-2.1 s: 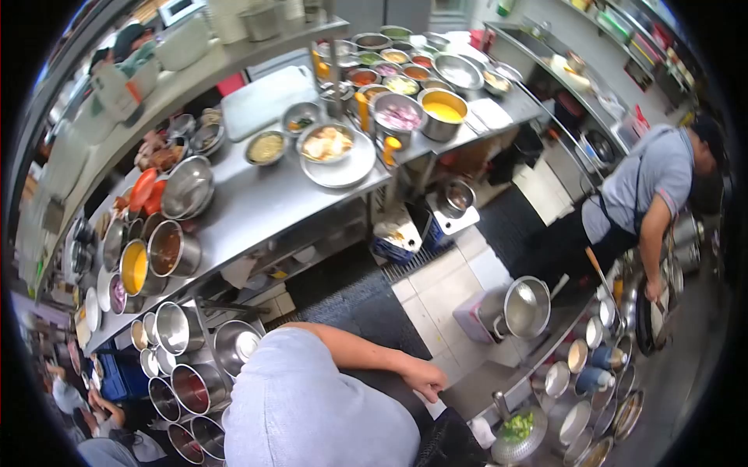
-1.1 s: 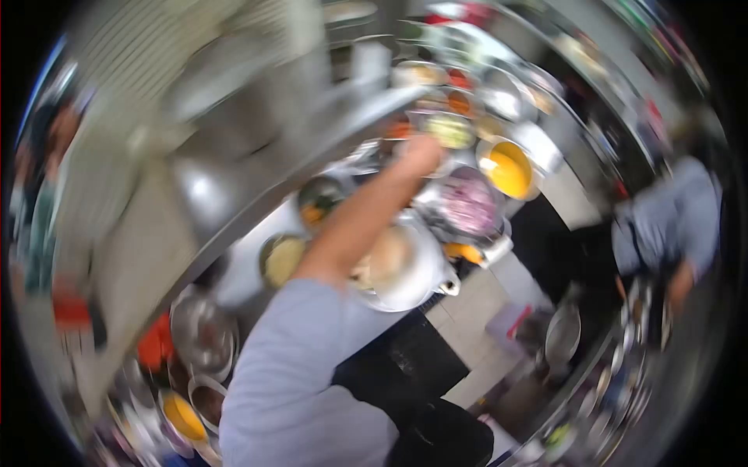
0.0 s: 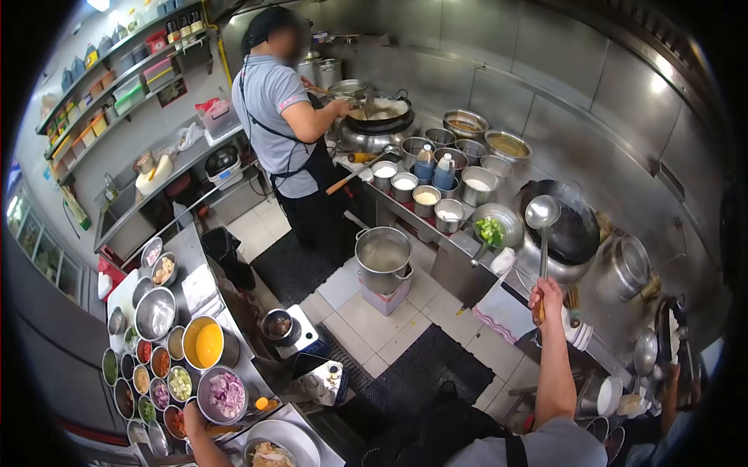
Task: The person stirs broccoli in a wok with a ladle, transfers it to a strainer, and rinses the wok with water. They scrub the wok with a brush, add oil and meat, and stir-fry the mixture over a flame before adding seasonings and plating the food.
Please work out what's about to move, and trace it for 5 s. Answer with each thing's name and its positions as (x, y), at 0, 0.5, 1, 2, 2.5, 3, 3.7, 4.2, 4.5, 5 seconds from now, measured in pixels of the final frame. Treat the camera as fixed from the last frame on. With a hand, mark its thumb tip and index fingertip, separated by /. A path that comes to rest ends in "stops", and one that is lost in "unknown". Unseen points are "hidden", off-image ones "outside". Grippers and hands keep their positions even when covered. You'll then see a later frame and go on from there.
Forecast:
long steel ladle with wooden handle: (543, 248) (568, 231) (550, 187) (543, 162) (584, 203) (594, 243) (539, 190) (540, 190) (544, 193) (579, 227)
left hand: (204, 408)/(201, 401) (225, 382)/(223, 383) (457, 279)/(451, 282) (522, 244)/(523, 237) (562, 260)/(568, 248) (547, 220)/(549, 213) (472, 194)/(469, 186) (492, 179)/(489, 177) (522, 174)/(519, 172) (484, 179)/(486, 172)
right hand: (541, 275)/(542, 275) (571, 261)/(570, 261) (550, 207)/(549, 204) (549, 176)/(549, 177) (592, 220)/(591, 221) (603, 281)/(606, 266) (557, 219)/(557, 216) (556, 217)/(552, 217) (559, 216)/(553, 216) (583, 260)/(587, 254)

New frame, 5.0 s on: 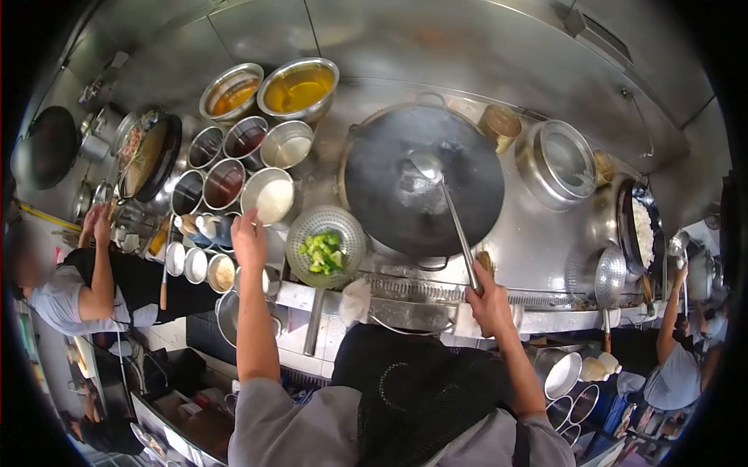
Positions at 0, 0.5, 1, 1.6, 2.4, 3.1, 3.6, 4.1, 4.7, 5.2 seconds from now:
long steel ladle with wooden handle: (452, 212) (479, 223) (471, 230) (458, 239) (472, 233) (504, 240) (446, 229) (505, 287) (509, 301) (502, 275)
large black wok: (424, 181) (424, 181) (424, 181) (424, 181) (424, 181) (424, 181) (424, 181) (425, 211) (435, 223) (429, 197)
perforated steel strainer: (325, 248) (325, 248) (325, 247) (319, 249) (322, 208) (318, 248) stops
broccoli florets: (321, 252) (321, 252) (323, 253) (318, 259) (450, 208) (429, 203) (415, 206) (428, 213) (441, 233) (424, 219)
small white cloth: (354, 301) (354, 301) (354, 301) (354, 301) (354, 301) (354, 301) (384, 280) (428, 299) (439, 307) (429, 277)
left hand: (258, 222)/(254, 208) (312, 310)/(300, 298) (323, 320)/(320, 318) (337, 346)/(331, 339) (350, 313)/(326, 299) (344, 308)/(330, 294) (379, 269)/(382, 261) (435, 282)/(437, 273) (443, 286)/(443, 288) (431, 260)/(432, 259)
right hand: (470, 288)/(478, 262) (489, 282)/(496, 255) (483, 291)/(489, 264) (473, 287)/(475, 266) (511, 277)/(501, 254) (534, 291)/(536, 267) (491, 275)/(486, 251) (550, 351)/(550, 325) (561, 333)/(551, 311) (535, 342)/(539, 317)

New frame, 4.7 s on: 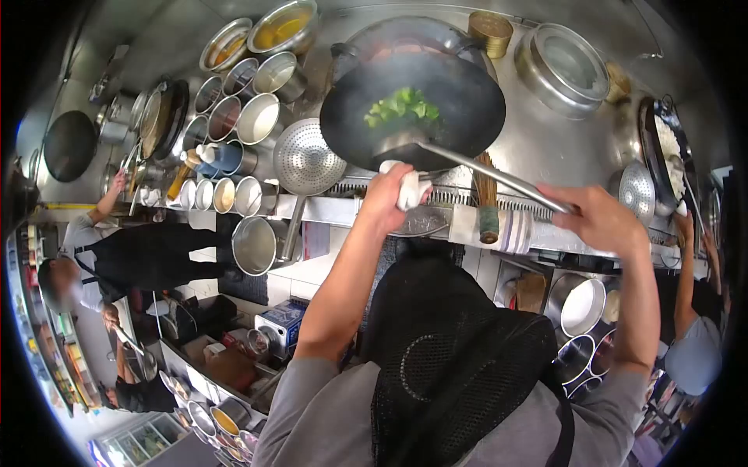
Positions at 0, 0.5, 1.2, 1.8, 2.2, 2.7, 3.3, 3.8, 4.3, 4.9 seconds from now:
long steel ladle with wooden handle: (479, 169) (473, 146) (308, 31) (391, 48) (466, 172) (478, 182) (476, 129) (463, 50) (411, 135) (410, 154)
large black wok: (411, 113) (411, 95) (413, 79) (416, 83) (408, 111) (412, 119) (410, 112) (392, 56) (404, 118) (397, 88)
broccoli florets: (401, 109) (395, 107) (377, 88) (377, 88) (387, 98) (403, 114) (391, 101) (365, 29) (370, 82) (356, 91)
small white cloth: (406, 186) (405, 164) (415, 156) (419, 160) (409, 189) (411, 197) (411, 196) (407, 180) (381, 204) (368, 194)
left hand: (409, 163)/(413, 168) (406, 147)/(409, 148) (419, 144)/(415, 144) (425, 148)/(420, 145) (408, 163)/(409, 165) (412, 172)/(413, 175) (414, 171)/(422, 174) (408, 156)/(401, 143) (389, 179)/(393, 179) (376, 185)/(361, 166)
right hand: (556, 217)/(539, 185) (529, 233)/(530, 200) (355, 56)/(348, 39) (446, 108)/(448, 86) (540, 235)/(528, 199) (552, 235)/(536, 200) (504, 216)/(511, 186) (484, 147)/(497, 113) (443, 159)/(440, 165) (441, 197)/(442, 190)

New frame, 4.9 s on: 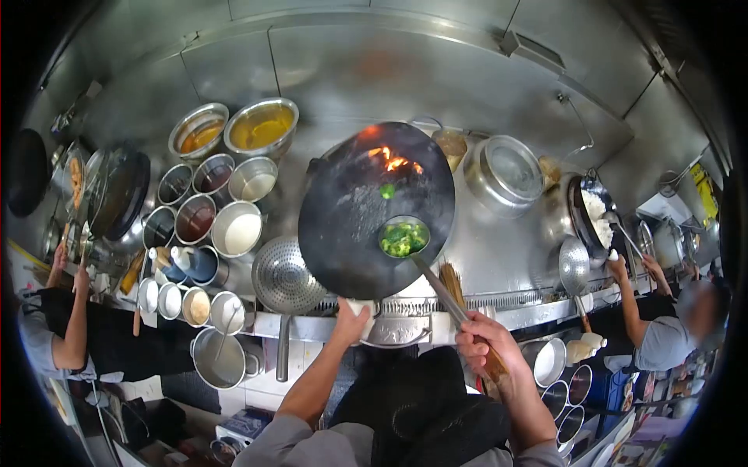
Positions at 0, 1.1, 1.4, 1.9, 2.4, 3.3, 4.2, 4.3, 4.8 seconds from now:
long steel ladle with wooden handle: (438, 288) (412, 264) (350, 316) outside outside outside (470, 177) (476, 173) (528, 204)
broccoli florets: (403, 238) (345, 240) (272, 364) outside hidden hidden hidden hidden hidden
small white cloth: (361, 314) (323, 313) (323, 319) hidden hidden hidden (342, 312) stops
left hand: (367, 305)/(348, 287) (330, 325)/(313, 310) (331, 330)/(293, 334) outside outside outside (399, 294)/(395, 290) (381, 289)/(378, 284) (431, 205)/(429, 199)
right hand: (470, 318)/(465, 313) (482, 307)/(465, 291) (457, 328)/(441, 329) outside outside outside (480, 199)/(480, 184) (485, 209)/(490, 190) (529, 225)/(530, 220)

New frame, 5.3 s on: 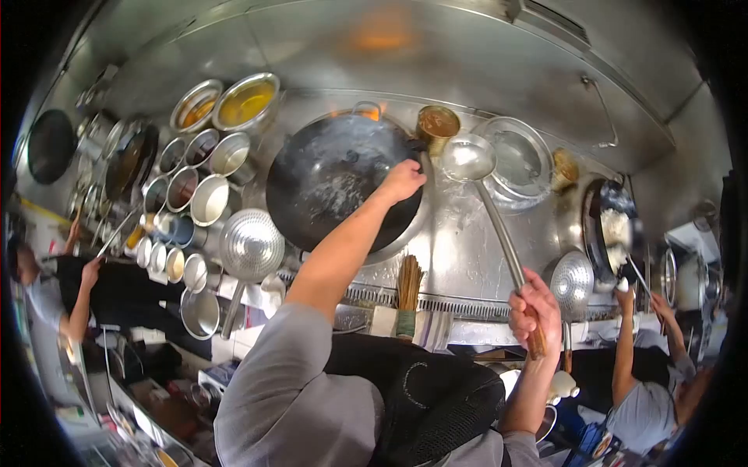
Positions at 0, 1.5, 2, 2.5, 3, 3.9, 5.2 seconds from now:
long steel ladle with wooden handle: (499, 228) (468, 238) (441, 250) stops
small white cloth: (272, 290) hidden (278, 288) (274, 268) (318, 258) (307, 263) (305, 260)
bamboo wok brush: (408, 297) (408, 297) (405, 294) (413, 306) (298, 192) (347, 167) (282, 198)
left hand: (423, 175)/(419, 168) (326, 201)/(333, 190) (282, 297)/(268, 286) (262, 257)/(278, 253) (320, 251)/(319, 246) (306, 254)/(311, 249) (303, 255)/(310, 248)
right hand: (529, 283)/(520, 267) (471, 316)/(480, 289) (408, 312)/(423, 292) (410, 326)/(428, 305) (306, 211)/(320, 197) (349, 186)/(359, 167) (296, 222)/(300, 196)

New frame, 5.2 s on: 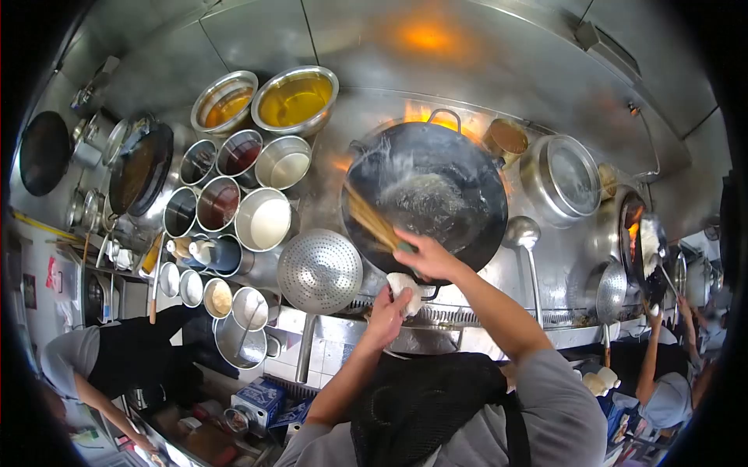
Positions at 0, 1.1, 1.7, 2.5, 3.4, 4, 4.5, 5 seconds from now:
large black wok: (424, 201) (424, 204) (429, 204) (436, 209) (445, 194) (428, 202) (491, 218) (428, 198)
small white cloth: (404, 292) (408, 294) (409, 294) (432, 317) (414, 284) (413, 292) (416, 289) (420, 286)
bamboo wok brush: (378, 223) (444, 247) (473, 250) (549, 280) (555, 227) (537, 326) (499, 294) (539, 99)
left hand: (407, 288)/(409, 278) (412, 291)/(411, 282) (412, 289)/(411, 282) (444, 310)/(437, 297) (426, 285)/(416, 276) (423, 284)/(418, 277) (432, 329)/(423, 316) (422, 276)/(405, 275)
right hand: (398, 251)/(397, 220) (461, 274)/(457, 247) (488, 264)/(482, 242) (526, 309)/(528, 284) (546, 249)/(556, 224) (517, 354)/(539, 330) (484, 300)/(501, 267) (527, 138)/(554, 117)

